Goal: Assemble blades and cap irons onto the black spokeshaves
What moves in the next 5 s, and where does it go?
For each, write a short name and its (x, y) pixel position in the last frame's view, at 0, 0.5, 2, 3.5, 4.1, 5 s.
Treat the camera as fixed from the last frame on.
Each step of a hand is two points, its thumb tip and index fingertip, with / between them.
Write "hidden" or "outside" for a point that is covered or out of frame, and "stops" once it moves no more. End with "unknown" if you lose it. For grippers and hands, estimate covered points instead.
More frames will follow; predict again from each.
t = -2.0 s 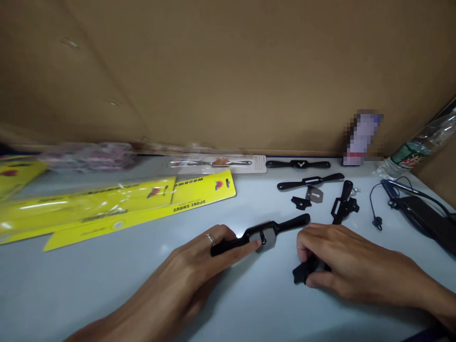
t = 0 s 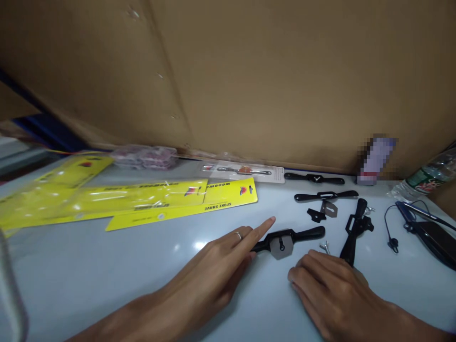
black cap iron: (302, 270) (298, 285) (282, 248) stops
left hand: (246, 249)/(275, 218) (246, 251)/(275, 221) (241, 257)/(280, 253) (229, 271)/(283, 250) (229, 270)/(285, 247) (226, 276)/(288, 244)
right hand: (309, 281)/(290, 284) (310, 277)/(305, 281) (289, 240)/(286, 246) (288, 251)/(283, 244) stops

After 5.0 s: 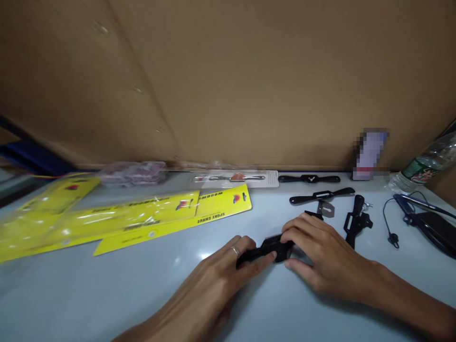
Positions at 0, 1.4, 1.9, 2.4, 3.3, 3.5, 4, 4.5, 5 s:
silver thumb screw: hidden hidden (338, 245) (328, 243) (322, 245) (319, 250) (313, 265) (282, 253) (281, 254)
left hand: (223, 289)/(284, 250) (229, 279)/(279, 250) (236, 274)/(274, 253) unknown
right hand: (288, 258)/(283, 250) (291, 254)/(276, 252) (351, 191)/(348, 202) (336, 244)/(326, 248) (337, 249)/(326, 253) (340, 251)/(327, 251) (324, 265)/(311, 269) (292, 248)/(283, 253) (292, 257)/(275, 252)

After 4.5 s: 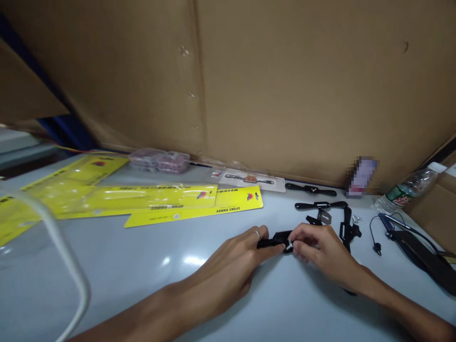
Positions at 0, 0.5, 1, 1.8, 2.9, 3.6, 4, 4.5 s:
left hand: (244, 263)/(288, 249) (244, 265)/(287, 251) (243, 265)/(287, 253) (244, 266)/(287, 252) (243, 268)/(285, 255) (243, 267)/(289, 249) (240, 269)/(287, 251) (235, 271)/(289, 247)
right hand: (297, 243)/(289, 246) (298, 249)/(282, 246) (293, 249)/(285, 255) (290, 241)/(286, 250) (288, 247)/(293, 262) (295, 238)/(297, 253) (301, 249)/(290, 245) (306, 256)/(288, 241)

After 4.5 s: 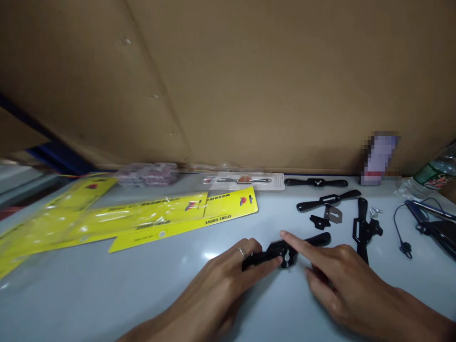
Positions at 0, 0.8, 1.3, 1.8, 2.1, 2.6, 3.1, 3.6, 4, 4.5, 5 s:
left hand: (229, 291)/(288, 259) (226, 294)/(287, 261) (223, 298)/(285, 261) (223, 295)/(286, 261) (225, 295)/(287, 259) (225, 299)/(285, 257) (231, 287)/(286, 262) (232, 289)/(287, 262) (229, 295)/(289, 262) (231, 292)/(289, 266) (234, 286)/(291, 265)
right hand: (310, 269)/(287, 251) (305, 264)/(318, 294) (303, 269)/(303, 284) (303, 267)/(317, 288) (303, 268)/(298, 285) (299, 263)/(293, 275) (299, 258)/(297, 274) (294, 262)/(285, 256) (291, 254)/(299, 273) (302, 261)/(284, 263) (303, 257)/(288, 262)

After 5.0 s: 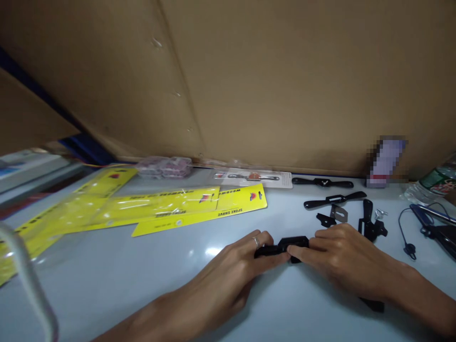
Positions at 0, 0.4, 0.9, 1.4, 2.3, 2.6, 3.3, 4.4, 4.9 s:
black spokeshave body with blade: (294, 243) (292, 243) (294, 245) (290, 243) (294, 245) (294, 243) (295, 245) (290, 256) (289, 259)
black cap iron: (294, 255) (294, 253) (298, 253) (293, 253) (298, 253) (297, 253) (297, 255) (291, 263) (290, 267)
silver thumb screw: (297, 253) (297, 253) (298, 252) (298, 252) (299, 251) (296, 249) (297, 254) (291, 266) (290, 270)
left hand: (245, 274)/(299, 258) (249, 271)/(299, 258) (249, 271)/(296, 261) (249, 271)/(296, 260) (249, 270)/(295, 259) (252, 268)/(295, 262) (253, 264)/(301, 255) (280, 266)/(264, 272) (278, 266)/(258, 281)
right hand: (310, 252)/(296, 255) (303, 252)/(309, 257) (303, 245)/(299, 252) (299, 245)/(308, 262) (306, 247)/(301, 252) (307, 248)/(307, 253) (305, 246)/(306, 242) (308, 258)/(314, 269) (303, 268)/(309, 274)

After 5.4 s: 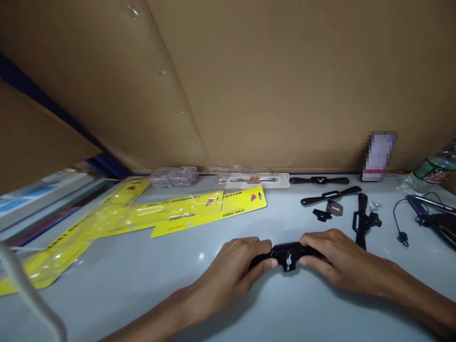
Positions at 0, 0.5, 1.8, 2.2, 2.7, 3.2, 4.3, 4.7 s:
left hand: (278, 258)/(261, 272) (276, 260)/(264, 273) (274, 260)/(264, 276) (277, 263)/(263, 278) (278, 262)/(259, 279) (276, 263)/(263, 278) (277, 263)/(261, 280) (277, 264)/(258, 281)
right hand: (301, 256)/(306, 260) (289, 261)/(297, 266) (293, 256)/(295, 271) (315, 231)/(320, 247) (304, 262)/(309, 258) (290, 269)/(295, 275) (306, 262)/(313, 259) (302, 262)/(310, 261)

